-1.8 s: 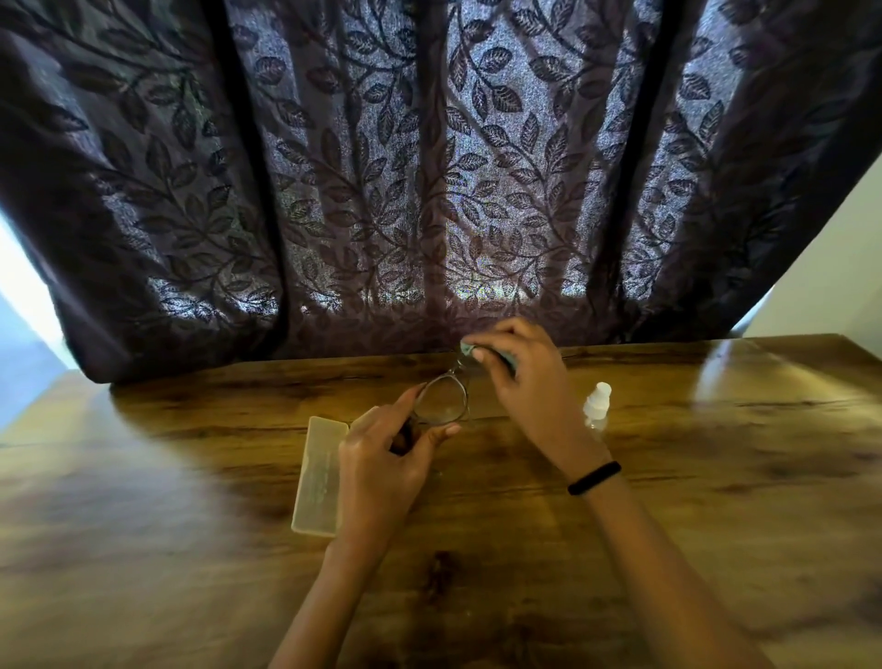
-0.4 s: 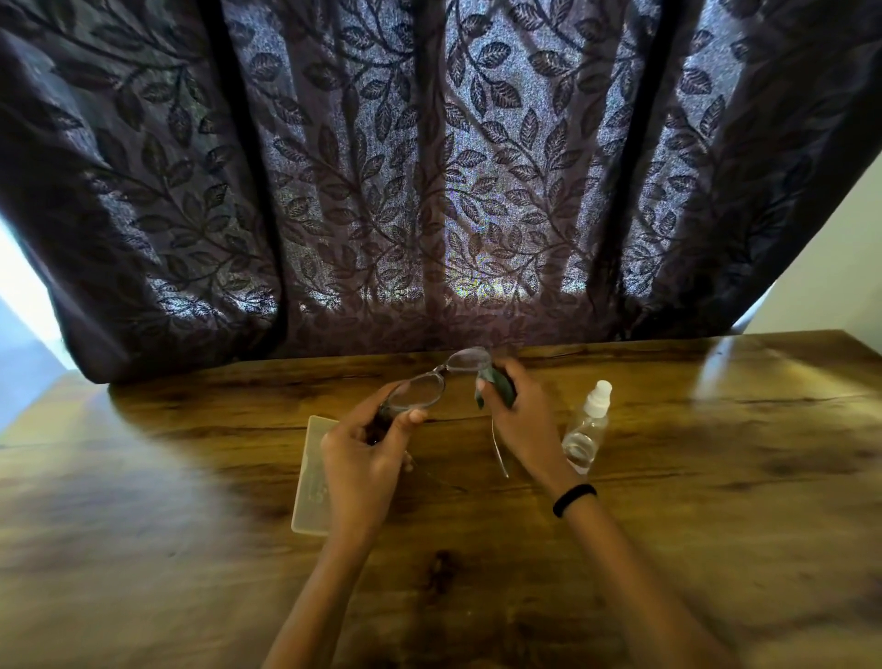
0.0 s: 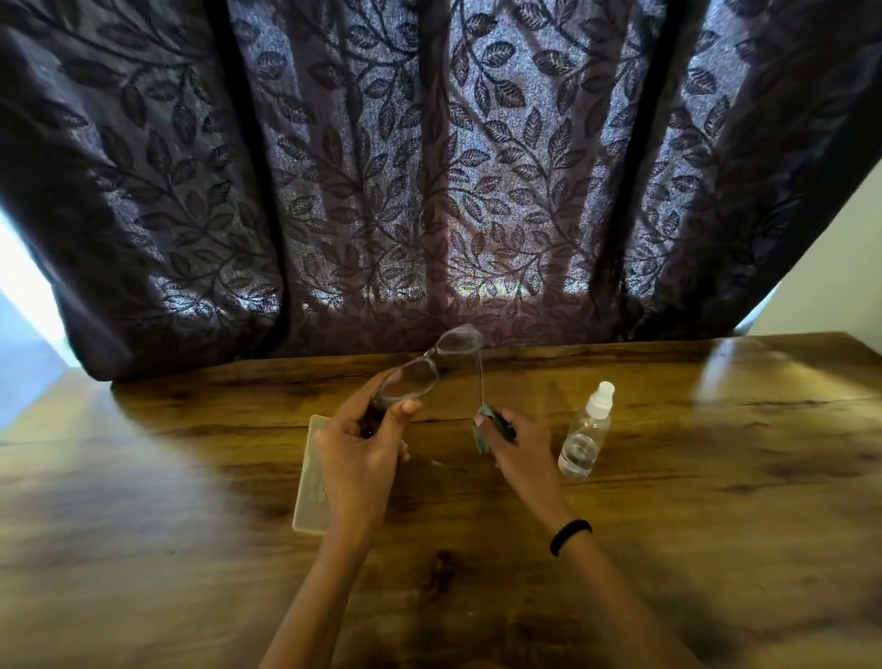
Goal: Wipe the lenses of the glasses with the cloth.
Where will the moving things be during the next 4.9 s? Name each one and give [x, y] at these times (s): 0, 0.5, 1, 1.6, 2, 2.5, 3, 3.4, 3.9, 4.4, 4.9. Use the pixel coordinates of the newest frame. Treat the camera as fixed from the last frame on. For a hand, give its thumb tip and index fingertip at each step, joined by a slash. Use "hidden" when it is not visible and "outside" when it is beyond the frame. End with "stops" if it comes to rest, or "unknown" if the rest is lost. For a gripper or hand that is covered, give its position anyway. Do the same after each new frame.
thin-framed eyeglasses: [431, 359] [434, 354] [442, 367] [439, 359] [443, 353] [456, 353] [440, 351] [427, 346] [434, 344] [423, 341] [413, 339]
green cleaning cloth: [489, 426] [500, 421] [498, 345] [499, 449] [480, 408] [445, 433] [440, 451] [459, 471] [439, 445] [476, 475] [513, 471]
left hand: [412, 398]/[396, 365] [415, 404]/[404, 368] [423, 416]/[414, 385] [419, 401]/[406, 372] [425, 396]/[425, 369] [431, 387]/[430, 368] [421, 391]/[421, 368] [413, 386]/[410, 360] [418, 383]/[417, 358] [408, 383]/[400, 357] [397, 381]/[389, 356]
right hand: [475, 416]/[476, 429] [483, 409]/[484, 412] [473, 339]/[477, 323] [482, 434]/[490, 436] [459, 409]/[465, 392] [413, 416]/[409, 399] [408, 449]/[412, 434] [434, 476]/[440, 463] [410, 442]/[412, 432] [455, 481]/[453, 466] [512, 464]/[502, 440]

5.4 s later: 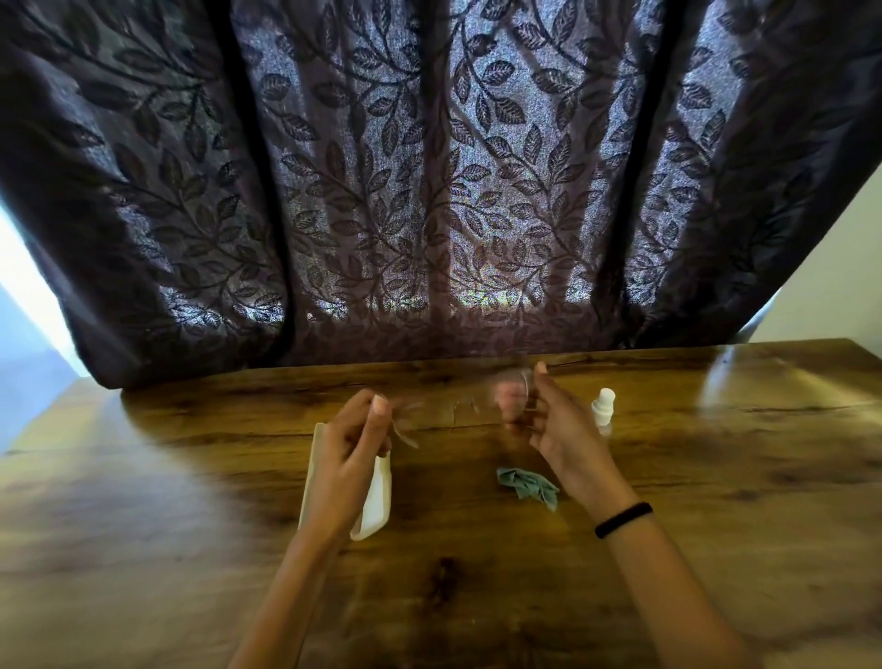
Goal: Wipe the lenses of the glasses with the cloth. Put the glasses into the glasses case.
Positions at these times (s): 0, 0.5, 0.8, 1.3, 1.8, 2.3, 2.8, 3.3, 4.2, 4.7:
thin-framed eyeglasses: [462, 408] [443, 453] [458, 449] [457, 426] [454, 425] [445, 436] [358, 458] [357, 469] [367, 469] [371, 472]
translucent plastic glasses case: [351, 486] [351, 486] [351, 486] [351, 486] [351, 486] [351, 486] [351, 486] [351, 486] [346, 462] [347, 463]
left hand: [385, 395]/[416, 406] [391, 422]/[378, 367] [407, 431]/[407, 403] [405, 424]/[404, 396] [404, 410]/[403, 382] [410, 449]/[418, 429] [345, 472]/[342, 457] [365, 469]/[340, 445] [390, 512]/[350, 448] [386, 514]/[349, 437]
right hand: [532, 366]/[500, 388] [518, 400]/[512, 389] [515, 398]/[505, 379] [503, 417]/[498, 387] [516, 420]/[504, 409] [498, 407]/[494, 397] [396, 391]/[386, 382] [358, 400]/[355, 404] [386, 411]/[381, 413] [398, 420]/[393, 418]

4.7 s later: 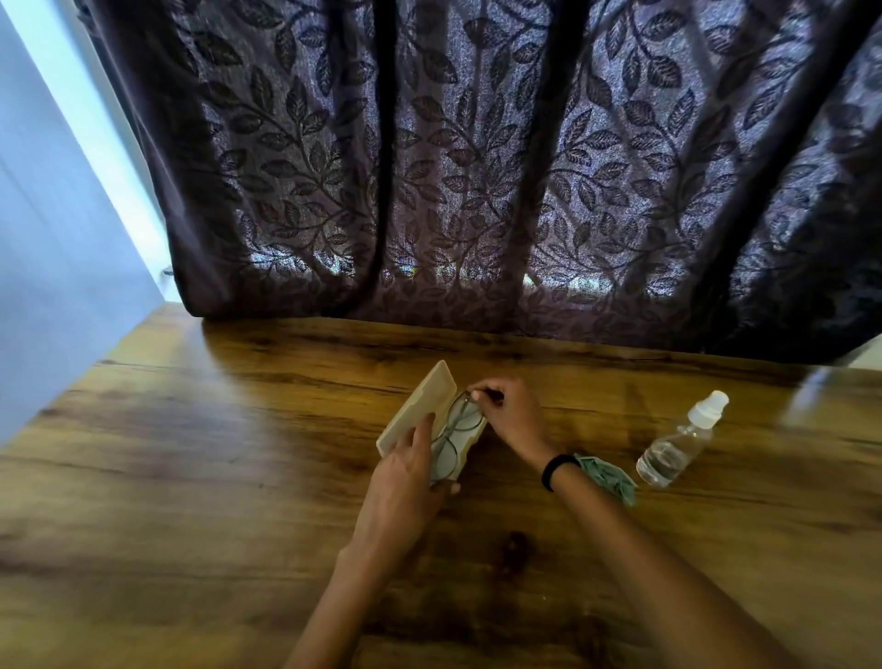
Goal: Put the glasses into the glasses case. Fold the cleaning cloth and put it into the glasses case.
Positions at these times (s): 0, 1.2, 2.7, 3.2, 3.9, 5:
thin-framed eyeglasses: [453, 436] [477, 422] [464, 448] stops
green cleaning cloth: [608, 479] [608, 479] [584, 452] [577, 485] [608, 471] [587, 483]
translucent plastic glasses case: [431, 423] [447, 433] [507, 458] stops
left hand: [461, 480]/[432, 398] [490, 451]/[475, 407] [569, 446]/[573, 443] [579, 451]/[577, 439] [605, 482]/[603, 432] [571, 472]/[576, 482]
right hand: [473, 389]/[467, 387] [583, 421]/[575, 418] [605, 451]/[596, 450] [583, 447]/[578, 445] [624, 420]/[624, 424] [624, 428]/[612, 448]

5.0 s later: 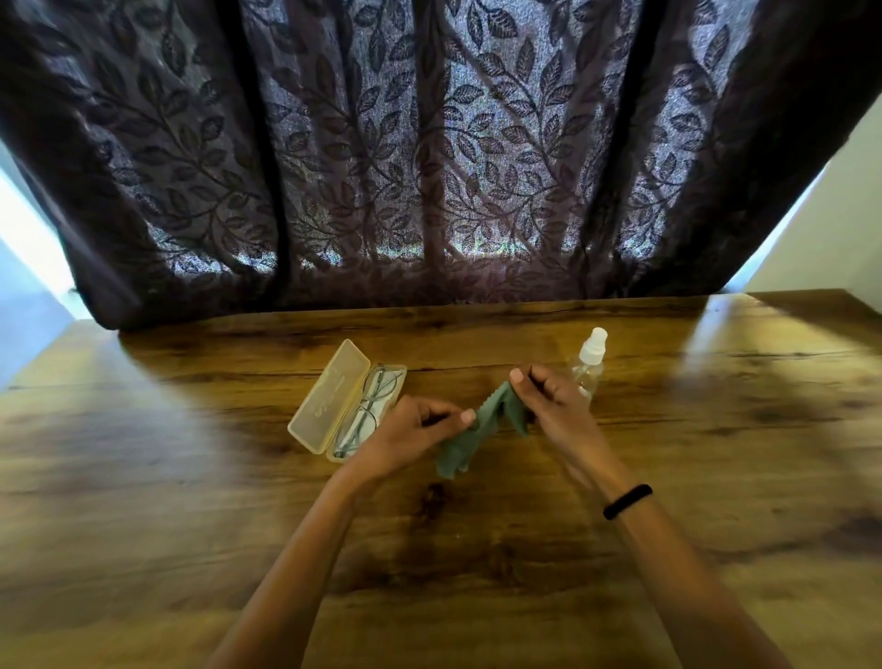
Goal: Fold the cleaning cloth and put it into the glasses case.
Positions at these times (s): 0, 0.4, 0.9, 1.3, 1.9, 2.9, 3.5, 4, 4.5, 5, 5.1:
green cleaning cloth: [482, 425] [461, 405] [474, 403] [491, 440] [502, 406] [481, 384] [487, 441] [485, 458] [479, 442] stops
left hand: [470, 418]/[478, 427] [433, 387]/[436, 369] [426, 375]/[422, 357] [494, 403]/[498, 343] [454, 420]/[454, 411] [411, 380]/[417, 375] [432, 442]/[433, 435] [433, 458]/[436, 462] [427, 410]/[425, 412] [428, 423]/[407, 388] [425, 435]/[406, 402]
right hand: [511, 370]/[502, 389] [516, 391]/[510, 392] [535, 386]/[539, 387] [486, 383]/[474, 370] [531, 347]/[521, 334] [550, 387]/[543, 382] [549, 459]/[545, 458] [548, 465]/[542, 463] [537, 412]/[529, 405] [529, 416]/[537, 409] [537, 418]/[545, 415]

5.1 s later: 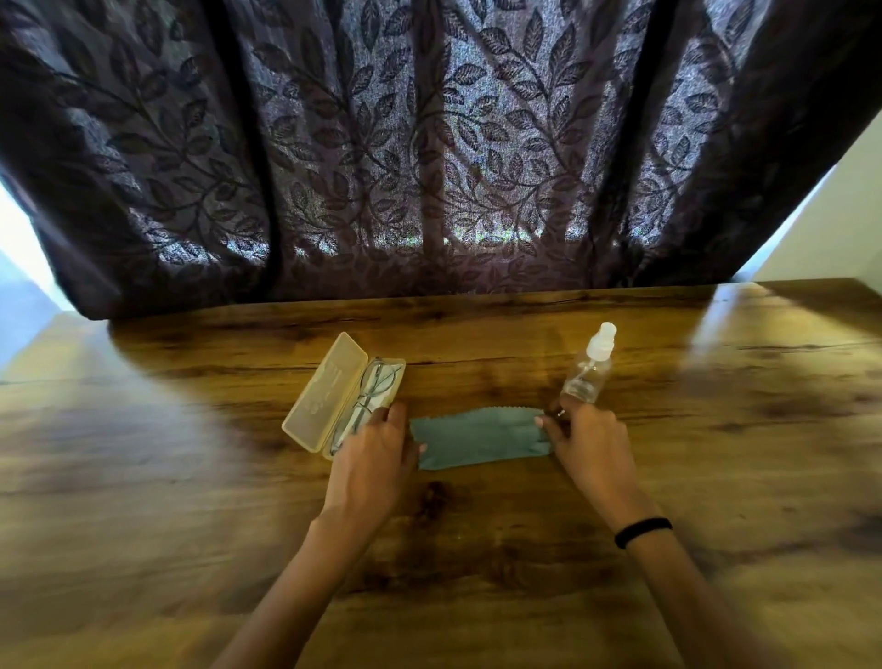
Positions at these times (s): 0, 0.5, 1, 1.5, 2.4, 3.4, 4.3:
green cleaning cloth: [480, 437] [479, 437] [483, 440] [482, 442] [481, 457] [488, 447] [484, 446]
left hand: [425, 432]/[404, 397] [430, 462]/[432, 435] [421, 480]/[422, 472] [432, 475]/[434, 449] [409, 530]/[427, 489] [426, 442]/[428, 422] [469, 481]/[477, 459]
right hand: [540, 414]/[547, 411] [541, 435]/[550, 438] [559, 455]/[557, 456] [542, 464]/[542, 443] [553, 463]/[539, 458] [547, 434]/[533, 422] [521, 436]/[531, 426]

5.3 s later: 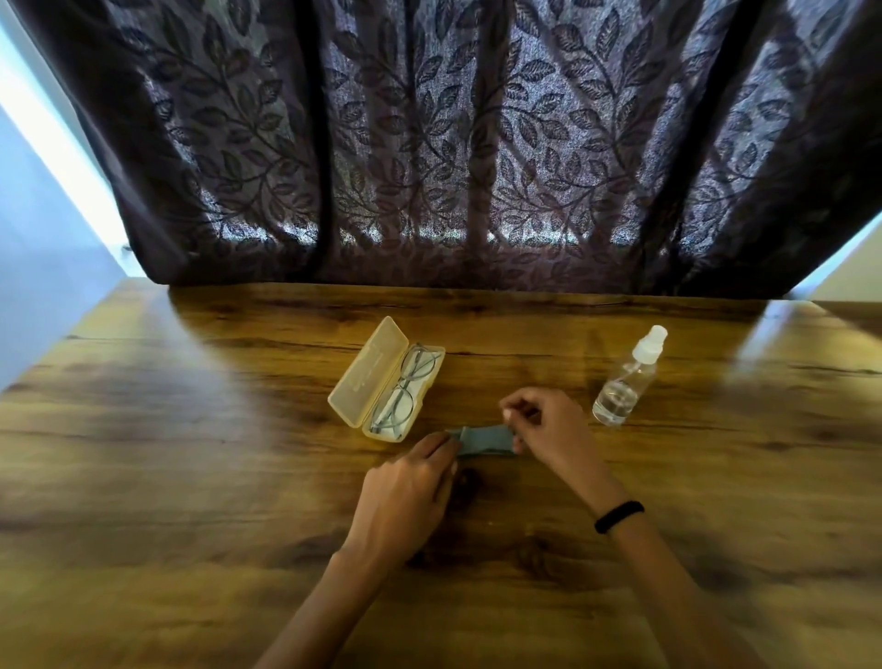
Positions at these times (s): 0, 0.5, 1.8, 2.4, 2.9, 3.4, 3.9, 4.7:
thin-framed eyeglasses: [402, 389] [402, 389] [402, 389] [402, 389] [402, 389] [397, 387] [406, 394] [403, 419]
green cleaning cloth: [484, 440] [485, 440] [483, 441] [484, 441] [474, 434] [476, 421] [443, 367] [411, 394]
left hand: [458, 460]/[466, 431] [464, 433]/[467, 409] [461, 424]/[441, 388] [461, 448]/[469, 418] [350, 365]/[342, 357] [354, 360]/[363, 359] [380, 369]/[384, 360] [392, 377]/[381, 361]
right hand: [502, 407]/[495, 402] [506, 443]/[503, 420] [511, 445]/[508, 421] [501, 440]/[510, 438] [496, 425]/[503, 414] [494, 408]/[501, 397] [456, 347]/[459, 337] [425, 351]/[420, 346]

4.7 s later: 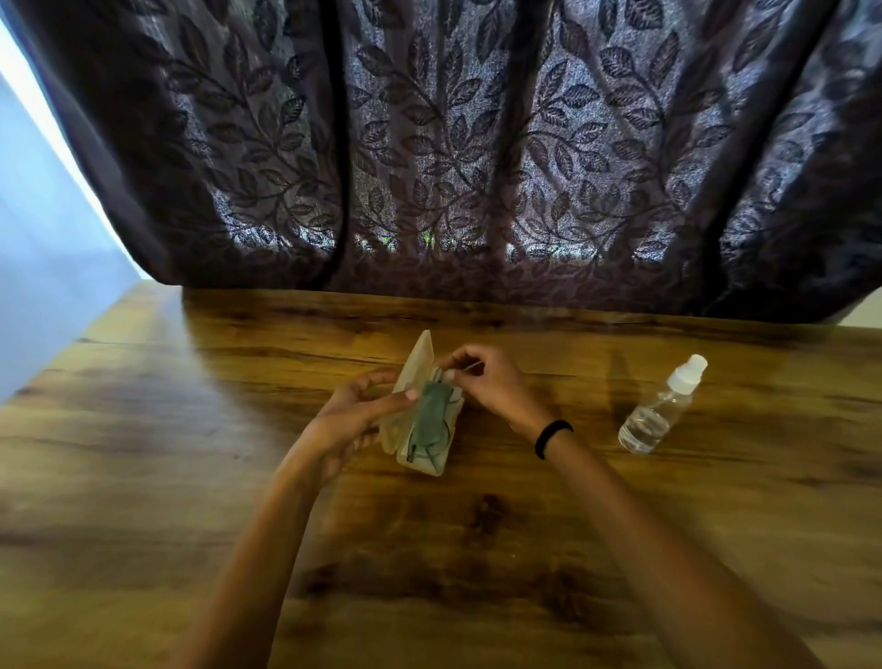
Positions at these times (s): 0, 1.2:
translucent plastic glasses case: [419, 407] [442, 399]
left hand: [415, 398]/[401, 378] [459, 440]/[428, 378]
right hand: [447, 370]/[441, 364] [453, 402]/[463, 385]

